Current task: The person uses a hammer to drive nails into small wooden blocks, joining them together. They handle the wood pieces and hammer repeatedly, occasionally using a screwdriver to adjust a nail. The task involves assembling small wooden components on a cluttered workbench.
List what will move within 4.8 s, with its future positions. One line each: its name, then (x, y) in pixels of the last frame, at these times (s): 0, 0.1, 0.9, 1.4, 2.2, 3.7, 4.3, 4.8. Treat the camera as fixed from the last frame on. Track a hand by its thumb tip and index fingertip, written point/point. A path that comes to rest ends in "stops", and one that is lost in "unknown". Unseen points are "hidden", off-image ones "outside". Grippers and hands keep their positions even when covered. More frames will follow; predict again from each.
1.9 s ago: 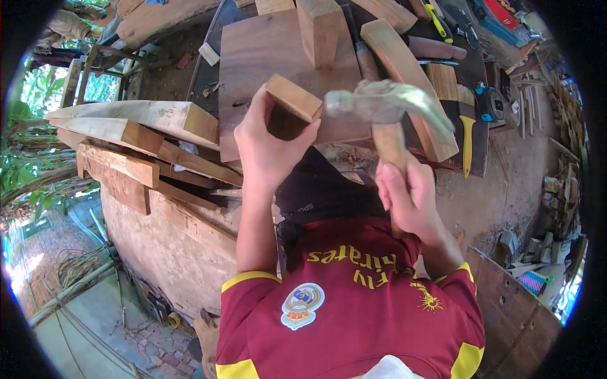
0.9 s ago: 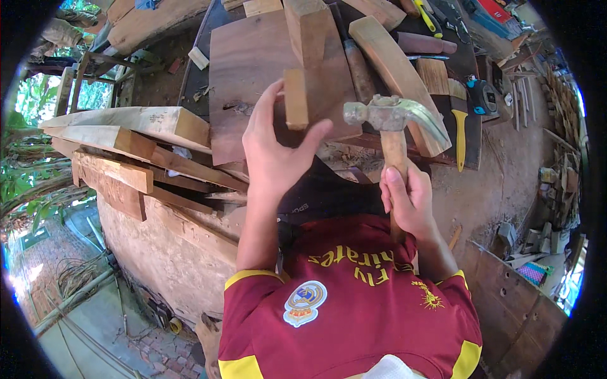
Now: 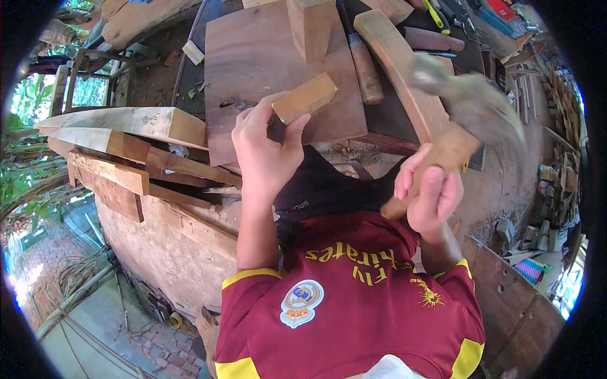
claw hammer with wooden handle: (450, 147) (469, 158) (401, 148) (435, 149) (400, 143) (414, 146) (482, 158) (483, 160)
small square wooden block: (303, 100) (306, 99) (305, 105) (299, 100) (300, 97) (322, 99) (319, 98) (316, 98)
left hand: (304, 116)/(288, 98) (304, 115)/(290, 98) (322, 123)/(259, 77) (324, 116)/(279, 69) (324, 115)/(285, 69) (325, 107)/(293, 95) (324, 110)/(305, 95) (322, 111)/(302, 96)
right hand: (432, 167)/(411, 164) (433, 169)/(412, 164) (392, 171)/(389, 180) (424, 170)/(407, 172) (395, 165)/(391, 171) (410, 162)/(398, 176) (465, 165)/(438, 167) (460, 166)/(437, 164)

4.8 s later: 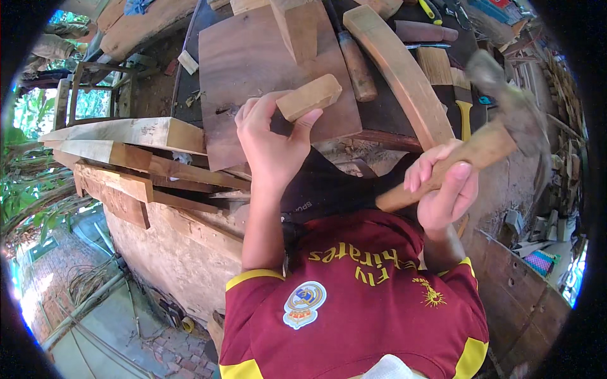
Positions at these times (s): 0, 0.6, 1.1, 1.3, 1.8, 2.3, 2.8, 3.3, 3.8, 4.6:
claw hammer with wooden handle: (482, 150) (434, 143) (423, 150) (411, 147) (404, 158) (447, 158) (435, 156) (388, 128) (395, 139) (440, 121)
small square wooden block: (308, 99) (306, 98) (324, 104) (322, 104) (307, 106) (293, 101) (295, 98) (294, 93) (300, 90) (304, 98)
left hand: (315, 112)/(294, 99) (315, 111)/(291, 99) (327, 116)/(306, 103) (326, 120)/(307, 101) (342, 122)/(270, 74) (317, 116)/(280, 85) (316, 116)/(280, 82) (316, 115)/(285, 77) (324, 109)/(275, 65) (311, 111)/(295, 95)
right hand: (457, 159)/(434, 157) (404, 156)/(398, 159) (418, 168)/(406, 170) (397, 164)/(396, 162) (394, 176)/(392, 177) (421, 168)/(405, 175) (405, 162)/(398, 167) (390, 151)/(389, 158) (391, 159)/(388, 174) (412, 136)/(403, 137)

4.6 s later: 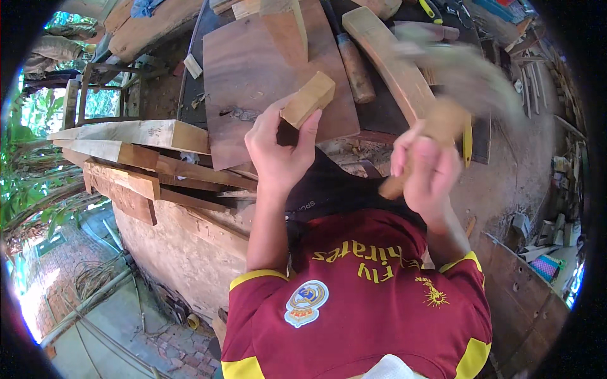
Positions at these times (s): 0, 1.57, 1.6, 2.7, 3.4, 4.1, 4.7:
claw hammer with wooden handle: (442, 123) (504, 115) (480, 107) (487, 147) (433, 148) (518, 187) (419, 134)
small square wooden block: (307, 100) (320, 112) (320, 112) (321, 103) (324, 104) (326, 97) (333, 96)
left hand: (315, 114)/(299, 98) (321, 124)/(314, 103) (322, 124)/(314, 104) (325, 115)/(307, 104) (326, 116)/(307, 103) (329, 109)/(307, 99) (336, 111)/(316, 97)
right hand: (413, 138)/(405, 140) (460, 128)/(464, 139) (447, 131)/(454, 139) (440, 158)/(455, 150) (400, 163)/(410, 153) (462, 156)/(464, 147) (401, 156)/(408, 150)

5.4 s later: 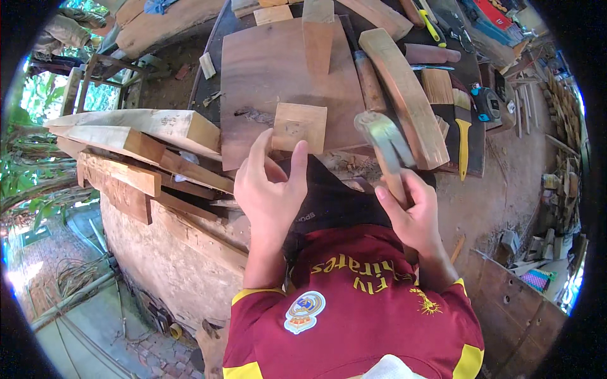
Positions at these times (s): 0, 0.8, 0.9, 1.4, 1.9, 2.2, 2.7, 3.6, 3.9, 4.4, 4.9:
claw hammer with wooden handle: (392, 171) (375, 90) (370, 93) (347, 94) stops
small square wooden block: (300, 128) (300, 126) (299, 127) (320, 124) stops
oblong slightly curved wooden block: (319, 36) (319, 36) (319, 36) (319, 36) (331, 63) (289, 58) (286, 71) (291, 72) (292, 76) (286, 75) (301, 68)
left hand: (303, 148)/(271, 132) (297, 149)/(278, 150) (297, 149)/(277, 149) (310, 120)/(278, 89) (319, 82)/(313, 53) (281, 79)/(265, 51) (301, 97)/(263, 70) (322, 93)/(280, 58) (320, 96)/(277, 62) (295, 94)/(264, 67) (362, 15)/outside
right hand: (379, 189)/(385, 180) (359, 80)/(368, 74) (356, 78)/(373, 61) (360, 155)/(378, 111) (397, 194)/(402, 160) (462, 149)/(467, 125) outside outside outside (471, 24)/(472, 23) (445, 136)/(447, 135)

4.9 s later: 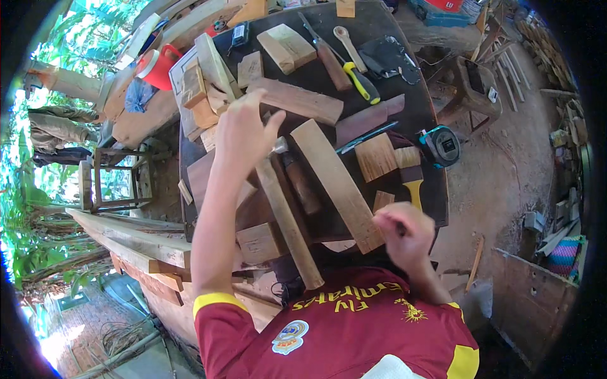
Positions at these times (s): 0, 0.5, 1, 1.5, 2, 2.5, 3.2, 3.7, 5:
short pale wooden block: (276, 52) (285, 44) (300, 66) (294, 65) stops
small black and blue device: (240, 35) (240, 35) (240, 35) (241, 32) (277, 30) (277, 30) (277, 30) (277, 30) hidden
small metal nail: hidden hidden hidden hidden hidden hidden hidden (247, 47) (255, 247)
left hand: (281, 114)/(261, 92) (317, 72)/(286, 47) (303, 58)/(295, 55) (250, 40)/(233, 38) (250, 29)/(241, 29) (234, 53)/(239, 48) (237, 42)/(240, 35) (240, 48)/(238, 44) (253, 249)/(250, 245)
right hand: (382, 215)/(384, 215) (354, 239)/(352, 234) (355, 222)/(353, 212) (360, 220)/(355, 210) (361, 219)/(355, 210) (361, 222)/(355, 212) (361, 225)/(354, 215) (359, 217)/(354, 206) (312, 280)/(291, 257)

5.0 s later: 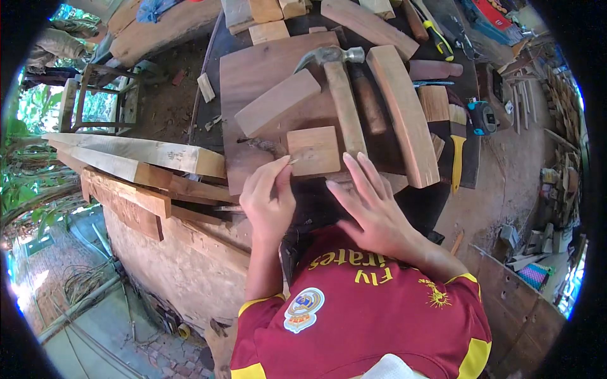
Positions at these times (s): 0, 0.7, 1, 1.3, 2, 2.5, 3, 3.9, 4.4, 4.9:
claw hammer with wooden handle: (345, 106) (345, 106) (345, 106) (345, 106) (345, 106) (345, 106) (359, 108) (409, 128) (384, 181) (366, 190)
small metal nail: (295, 160) (342, 200) (306, 179) (278, 154) (274, 158) hidden hidden hidden hidden hidden
small metal nail: hidden (348, 199) (354, 185) (354, 178) (347, 194) (308, 155) (307, 153) (313, 151) (317, 151) hidden
left hand: (285, 166)/(284, 160) (339, 209)/(342, 198) (301, 184)/(298, 172) (275, 162)/(270, 150) (341, 200)/(340, 195) (309, 160)/(305, 153) (307, 158)/(304, 153) (310, 155)/(308, 148) stops
right hand: (349, 214)/(339, 179) (357, 210)/(352, 197) (363, 192)/(364, 184) (364, 184)/(365, 177) (357, 200)/(356, 192) (369, 181)/(369, 162) (373, 173)/(377, 143) (390, 189)/(397, 158) (398, 241)/(395, 214) (389, 240)/(385, 215)

